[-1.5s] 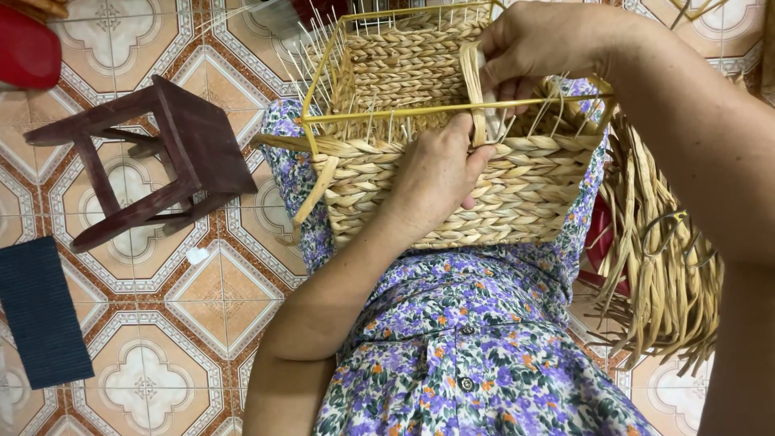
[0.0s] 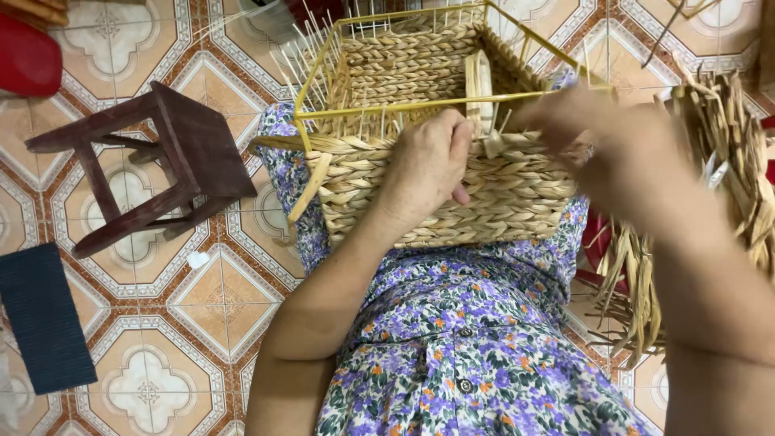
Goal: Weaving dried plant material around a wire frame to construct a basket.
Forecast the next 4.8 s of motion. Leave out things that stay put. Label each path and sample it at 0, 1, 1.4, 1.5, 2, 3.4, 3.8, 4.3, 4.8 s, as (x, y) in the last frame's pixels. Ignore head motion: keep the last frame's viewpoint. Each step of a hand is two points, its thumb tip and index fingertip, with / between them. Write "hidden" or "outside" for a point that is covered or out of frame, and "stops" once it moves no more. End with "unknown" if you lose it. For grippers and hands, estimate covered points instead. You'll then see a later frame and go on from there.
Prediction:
short pale dried plant strand: (478, 94) (585, 202) (523, 230) (510, 207) (455, 107) (518, 145) (523, 155) (539, 172) (539, 172)
long dried plant strand: (276, 142) (276, 142) (276, 142) (276, 142) (276, 142) (276, 142) (276, 142) (276, 142) (282, 156)
left hand: (471, 123)/(467, 144) (470, 134)/(468, 132) (468, 158)/(488, 141) (452, 150)/(474, 136) (478, 141)/(482, 112) (497, 126)/(503, 121) (461, 142)/(468, 111) (270, 179)/(260, 169) (304, 153)/(297, 153)
right hand: (538, 142)/(523, 119) (536, 195)/(524, 183) (486, 187)/(472, 170) (485, 127)/(473, 125) (542, 136)/(537, 121) (517, 145)/(529, 131) (529, 168)/(554, 161) (560, 135)/(572, 131) (340, 155)/(333, 139)

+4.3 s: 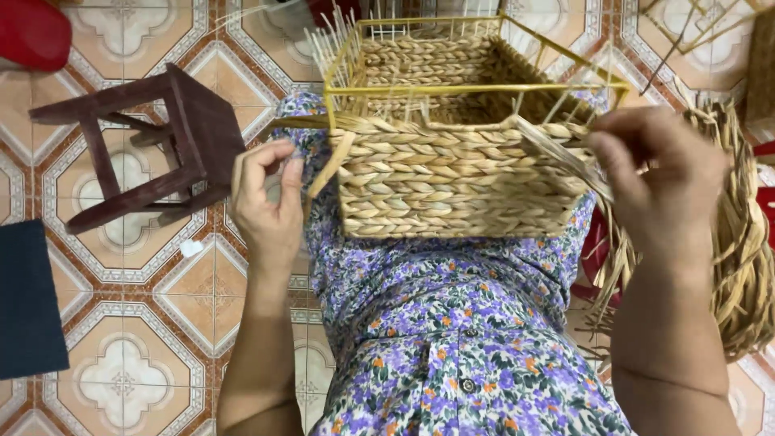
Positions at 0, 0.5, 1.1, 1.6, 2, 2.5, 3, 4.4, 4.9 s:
woven basket with yellow wire frame: (463, 136) (464, 138) (461, 135) (483, 131) (508, 134) (417, 135) (414, 137) (434, 135) (419, 136)
short pale dried plant strand: (563, 157) (563, 157) (563, 157) (563, 157) (700, 123) hidden hidden hidden hidden
short tan dried plant strand: (329, 167) (329, 167) (315, 158) (350, 132) (382, 108) (495, 124) (489, 136) hidden (434, 121)
long dried plant strand: (297, 122) (306, 138) (253, 143) (296, 139) (339, 134) (432, 188) (431, 194) hidden (536, 139)
left hand: (295, 156)/(286, 146) (329, 136)/(321, 136) (331, 162)/(317, 158) (357, 127)/(350, 129) (279, 99)/(284, 84) (265, 138)/(261, 125) (277, 155)/(264, 136) (585, 132)/(588, 122) (530, 146)/(527, 112)
right hand: (585, 138)/(596, 134) (369, 139)/(365, 121) (359, 133)/(355, 120) (350, 138)/(369, 123) (504, 99)/(513, 93) (607, 94)/(613, 85) (569, 117)/(572, 95) (562, 101)/(559, 96) (553, 100)/(558, 99)

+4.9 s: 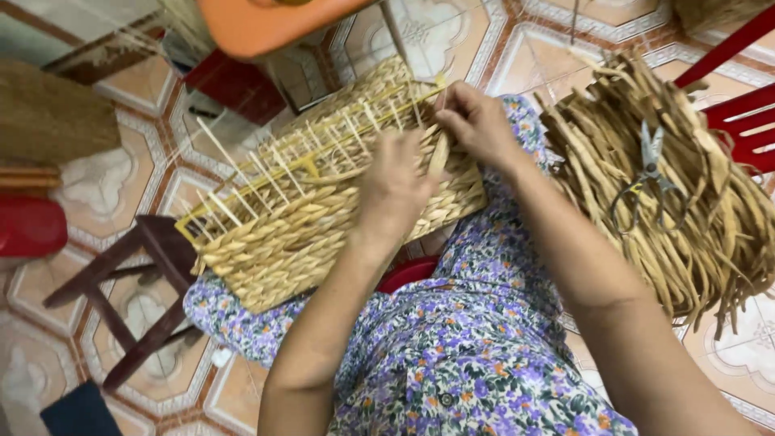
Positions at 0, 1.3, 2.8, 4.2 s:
woven basket with yellow wire frame: (339, 194) (331, 194) (321, 192) (324, 191)
short tan dried plant strand: (345, 176) hidden (379, 128) (387, 87)
long dried plant strand: (436, 157) (310, 154) (338, 224) (405, 156)
left hand: (432, 166)/(415, 139) (433, 153)/(434, 135) (329, 128)/(355, 139) (420, 174)/(418, 167)
right hand: (440, 114)/(444, 111) (429, 126)/(421, 129) (423, 140)/(407, 127) (418, 130)/(413, 124)

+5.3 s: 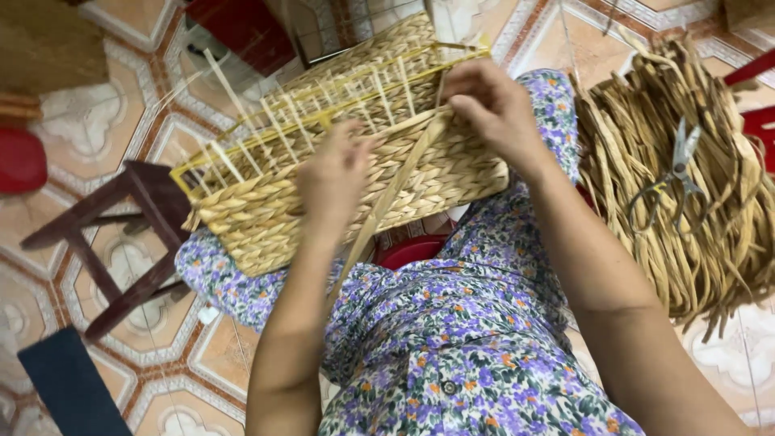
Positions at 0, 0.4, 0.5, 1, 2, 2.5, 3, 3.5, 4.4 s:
metal scissors: (677, 173) (677, 173) (677, 173) (677, 173) (693, 174) (672, 191) stops
short tan dried plant strand: (397, 127) (376, 132) (376, 132) (376, 132) (376, 132) (376, 132) (376, 132) hidden hidden
long dried plant strand: hidden (609, 139) (604, 138) (613, 155) (569, 186) (442, 197) (343, 206) (262, 213) (281, 213)
left hand: (366, 144)/(356, 132) (264, 186)/(264, 179) (272, 186)/(271, 180) (432, 191)/(435, 173) (460, 190)/(462, 181) unknown
right hand: (462, 90)/(461, 81) (610, 129)/(618, 123) (606, 140)/(617, 137) (619, 161)/(614, 156) (672, 190)/(697, 175) (574, 189)/(581, 174) (575, 132)/(569, 120) (445, 98)/(449, 93) (431, 78)/(441, 78)

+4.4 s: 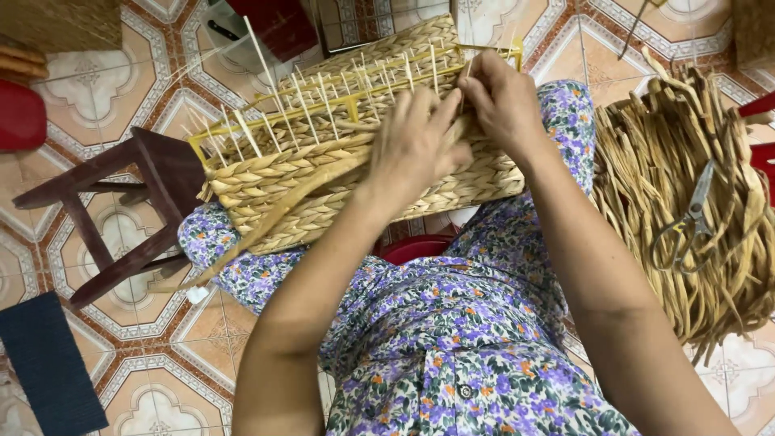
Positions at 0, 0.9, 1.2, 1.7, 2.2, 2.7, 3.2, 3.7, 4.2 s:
long dried plant strand: hidden (283, 240) (334, 203) (423, 139) (259, 172) (294, 90) (300, 225) (292, 217) (203, 199)
long dried plant strand: (297, 196) (279, 54) (305, 57) (290, 155) (267, 175) (273, 157) (292, 235) (303, 199) (166, 227)
left hand: (456, 145)/(450, 107) (435, 105)/(444, 100) (461, 130)/(457, 122) (431, 138)/(401, 111) (397, 119)/(403, 108) (421, 99)/(419, 112) (411, 128)/(414, 102) (407, 142)/(409, 123) (357, 119)/(346, 101)
right hand: (464, 78)/(472, 79) (458, 94)/(459, 87) (449, 96)/(441, 91) (446, 86)/(452, 83) (426, 125)/(421, 101) (437, 96)/(439, 87) (426, 114)/(419, 114) (427, 96)/(435, 96) (403, 124)/(404, 114)

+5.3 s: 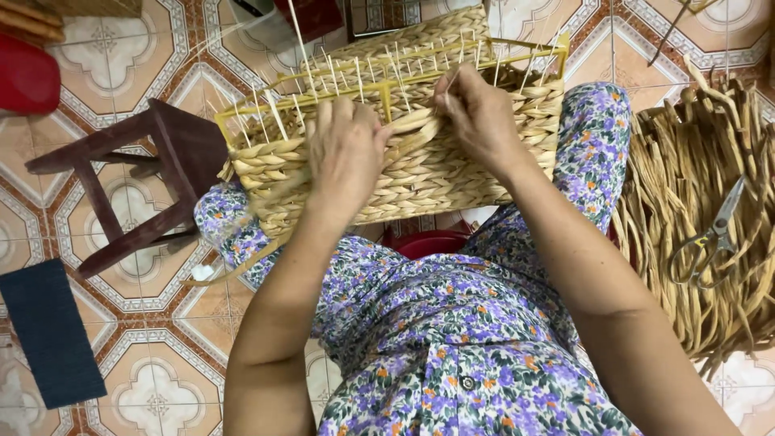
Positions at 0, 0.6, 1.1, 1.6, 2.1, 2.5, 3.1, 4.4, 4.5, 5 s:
long dried plant strand: (285, 194) (253, 170) (251, 165) (268, 191) (278, 223) (241, 197) (262, 174) hidden hidden (366, 172)
long dried plant strand: (279, 240) (285, 194) (317, 111) (294, 132) (293, 140) (258, 188) (279, 158) (407, 42) (412, 41) (436, 60)
left hand: (392, 131)/(372, 125) (402, 129)/(401, 108) (409, 101)/(406, 99) (403, 115)/(400, 83) (400, 160)/(380, 113) (361, 140)/(367, 122) (362, 113)/(375, 107) (375, 103)/(380, 103) (376, 98)/(380, 100) (351, 120)/(344, 118)
right hand: (443, 94)/(440, 97) (417, 126)/(414, 102) (432, 96)/(438, 89) (419, 107)/(411, 108) (418, 101)/(421, 103) (400, 133)/(392, 105) (401, 117)/(404, 116) (397, 120)/(402, 113) (394, 122)/(400, 119) (494, 119)/(483, 112)

